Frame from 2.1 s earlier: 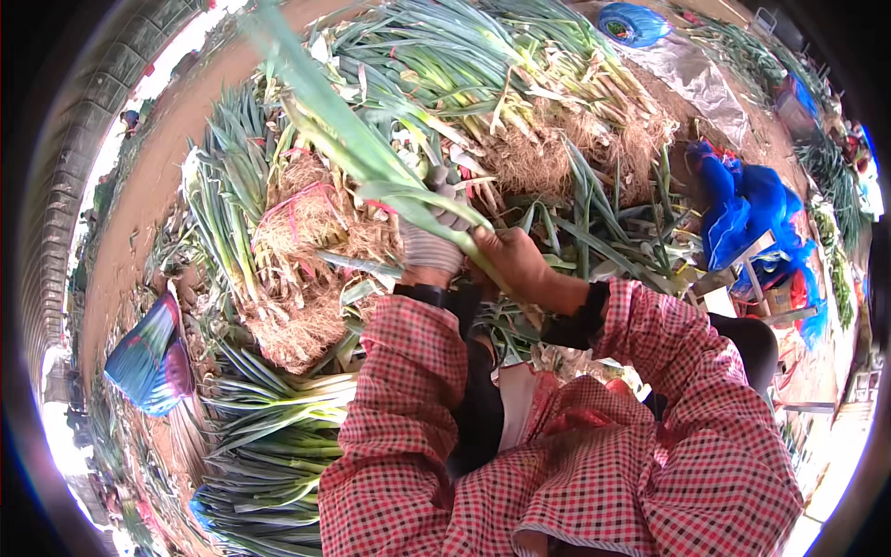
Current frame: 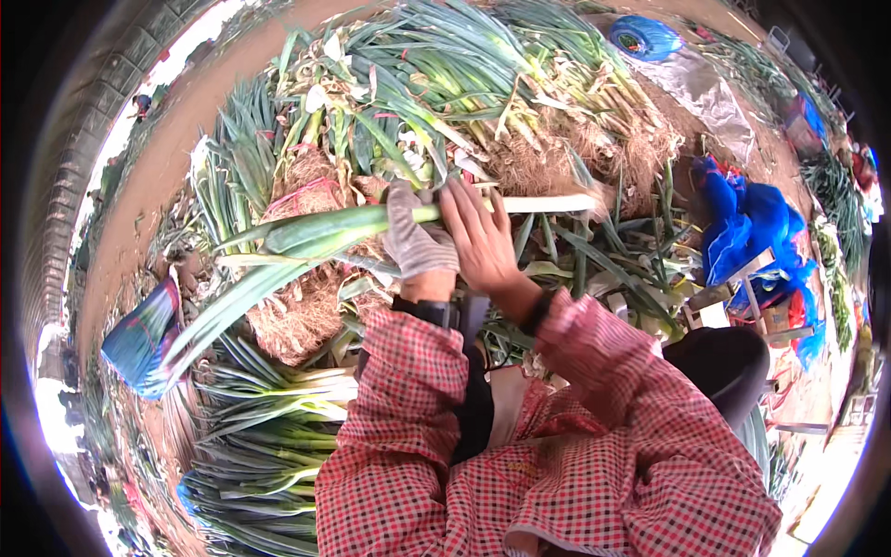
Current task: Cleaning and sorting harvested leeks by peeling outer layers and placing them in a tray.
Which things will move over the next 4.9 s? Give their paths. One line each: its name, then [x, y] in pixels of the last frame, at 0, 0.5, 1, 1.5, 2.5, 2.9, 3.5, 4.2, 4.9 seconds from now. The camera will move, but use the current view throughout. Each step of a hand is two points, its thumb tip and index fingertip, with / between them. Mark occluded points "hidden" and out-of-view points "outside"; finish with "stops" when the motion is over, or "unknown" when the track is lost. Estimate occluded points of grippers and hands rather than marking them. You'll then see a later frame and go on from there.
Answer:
slender leek: [397, 216] [410, 190] [379, 204] [353, 233] [353, 231] [376, 231] [381, 209] [385, 220] [354, 225]
left hand: [391, 185]/[395, 196] [388, 177]/[409, 171] [327, 171]/[351, 176] [277, 203]/[303, 201] [308, 193]/[303, 203] [333, 172]/[341, 182] [323, 179]/[336, 186] [285, 194]/[339, 183] [248, 227]/[290, 194]
right hand: [455, 232]/[443, 193] [443, 244]/[454, 208] [491, 261]/[489, 270] [569, 295]/[561, 275] [512, 297]/[498, 280] [499, 344]/[491, 337] [504, 299]/[501, 244] [520, 306]/[516, 290] [595, 261]/[586, 263]

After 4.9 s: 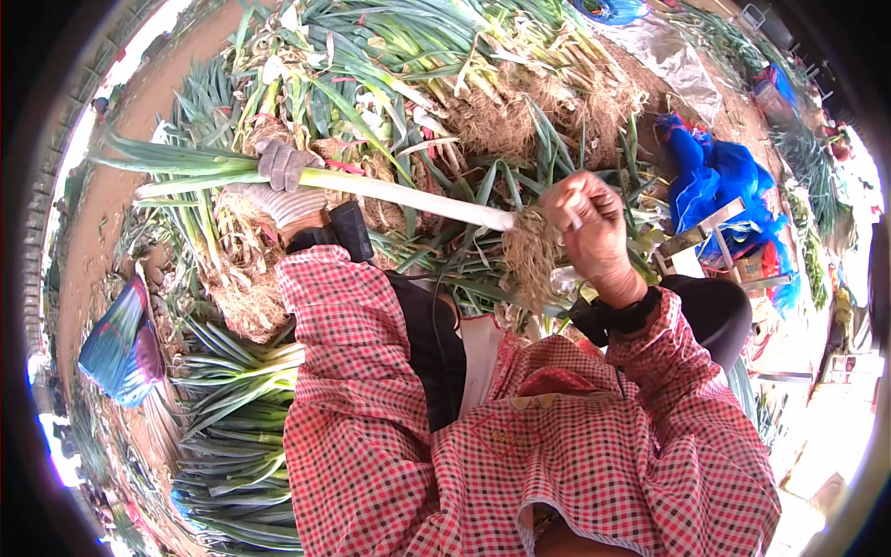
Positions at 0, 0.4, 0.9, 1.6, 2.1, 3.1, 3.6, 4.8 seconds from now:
slender leek: [317, 177] [324, 171] [321, 173] [348, 132] [660, 74] [714, 328] [714, 329] hidden
left hand: [210, 188]/[252, 150] [211, 195]/[255, 146] [211, 194]/[258, 160] [287, 133]/[316, 120] [376, 127]/[401, 118] [636, 286]/[646, 274] [642, 284]/[652, 271] [434, 128]/[440, 116]
right hand: [567, 192]/[558, 196] [488, 220]/[487, 184] [497, 209]/[510, 200] [496, 267]/[486, 244] [670, 68]/[660, 61] [711, 350]/[715, 327] [699, 359]/[708, 328] [583, 140]/[568, 136]

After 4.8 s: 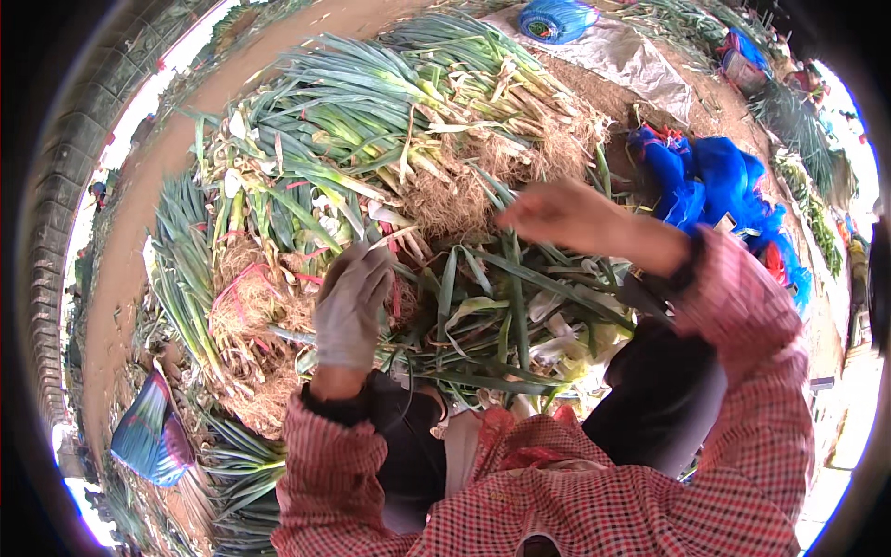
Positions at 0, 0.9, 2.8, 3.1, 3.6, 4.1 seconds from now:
thick leek with fanned leaves: hidden [381, 177] [353, 261] [383, 236] [375, 259] [279, 294]
left hand: [352, 268]/[360, 246] [349, 294]/[358, 282] [284, 271]/[327, 250] [338, 245]/[353, 219] [321, 255]/[358, 235] [237, 282]/[255, 274]
right hand: [516, 231]/[503, 226] [422, 239]/[416, 250] [396, 258]/[396, 274] [406, 267]/[406, 274] [425, 251]/[420, 265] [477, 293]/[473, 288]

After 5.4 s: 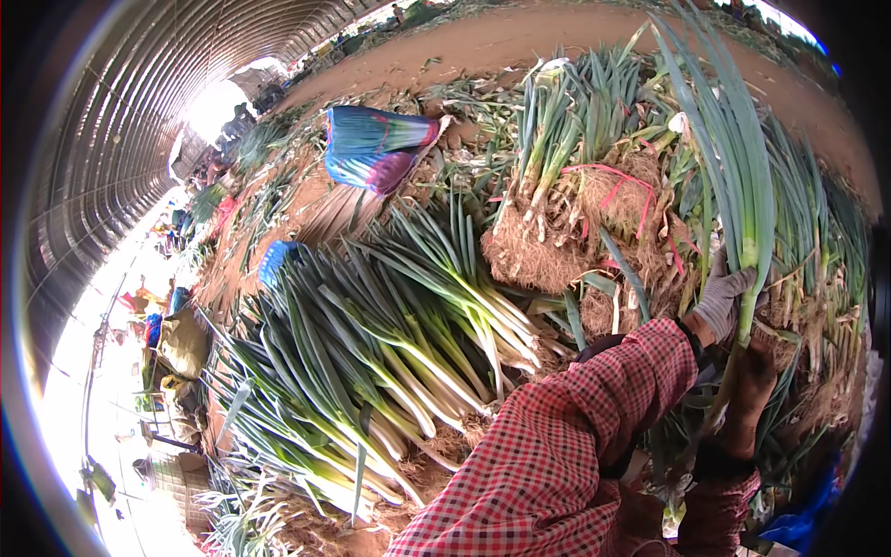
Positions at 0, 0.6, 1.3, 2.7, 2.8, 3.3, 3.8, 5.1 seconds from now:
thick leek with fanned leaves: [749, 292] [753, 300] [740, 288] [653, 222] [682, 221] [741, 279] [723, 272] [697, 237]
left hand: [751, 269]/[738, 237] [751, 276]/[749, 256] [743, 271]/[720, 243] [624, 191]/[652, 204] [661, 194]/[680, 205] [746, 251]/[734, 246] [727, 246]/[699, 236] [699, 205]/[672, 182]
right hand: [739, 353]/[747, 342] [739, 368]/[745, 349] [738, 354]/[742, 350] [718, 506]/[736, 484] [722, 460]/[748, 427] [753, 369]/[759, 345] [746, 358]/[752, 345] [722, 398]/[736, 364]

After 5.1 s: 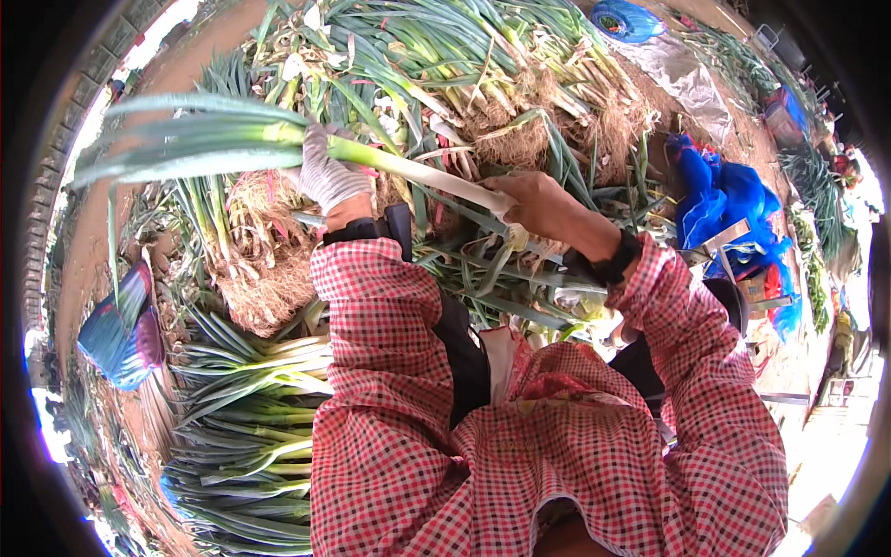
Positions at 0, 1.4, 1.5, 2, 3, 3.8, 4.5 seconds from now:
thick leek with fanned leaves: [334, 146] [348, 142] [359, 141] [363, 135] [381, 157] [352, 146] [362, 155]
left hand: [309, 123]/[279, 130] [283, 130]/[318, 117] [298, 123]/[333, 113] [315, 107]/[336, 95] [329, 120]/[348, 125] [296, 112]/[326, 101] [289, 113]/[325, 86]
right hand: [502, 222]/[483, 188] [517, 221]/[530, 197] [520, 221]/[532, 212] [524, 223]/[527, 213] [534, 199]/[537, 203] [526, 209]/[530, 216] [559, 294]/[562, 287]

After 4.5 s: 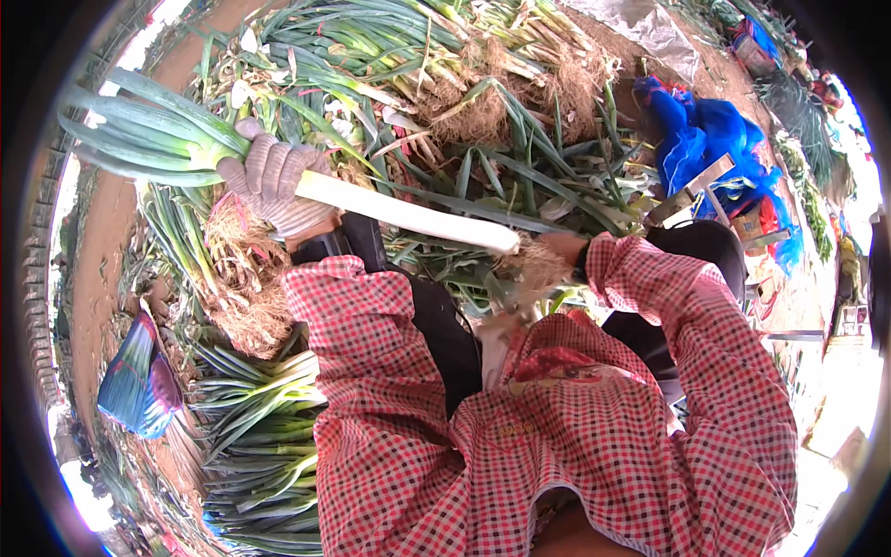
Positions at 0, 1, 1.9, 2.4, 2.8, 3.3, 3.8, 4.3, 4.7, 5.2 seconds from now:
thick leek with fanned leaves: [292, 181] [229, 209] [327, 476] [329, 483] hidden hidden hidden hidden hidden hidden
small bunch of unpeeled leeks: hidden hidden hidden hidden hidden [352, 98] [352, 98] [344, 86] [317, 87] [316, 139]
left hand: [217, 162]/[239, 129] [169, 218]/[179, 200] [307, 472]/[305, 490] [302, 467]/[306, 481] [412, 315]/[402, 228] [540, 283]/[570, 213] [455, 221]/[461, 172] [432, 228]/[425, 216] [368, 196]/[365, 189] [400, 200]/[400, 201]
right hand: [540, 261]/[543, 254] [574, 232]/[578, 172] [579, 253]/[574, 245] [560, 276]/[553, 268] [543, 288]/[533, 278] [532, 303]/[520, 293] [459, 241]/[451, 231] [379, 128]/[396, 108] [387, 157]/[380, 139] [409, 194]/[401, 212]

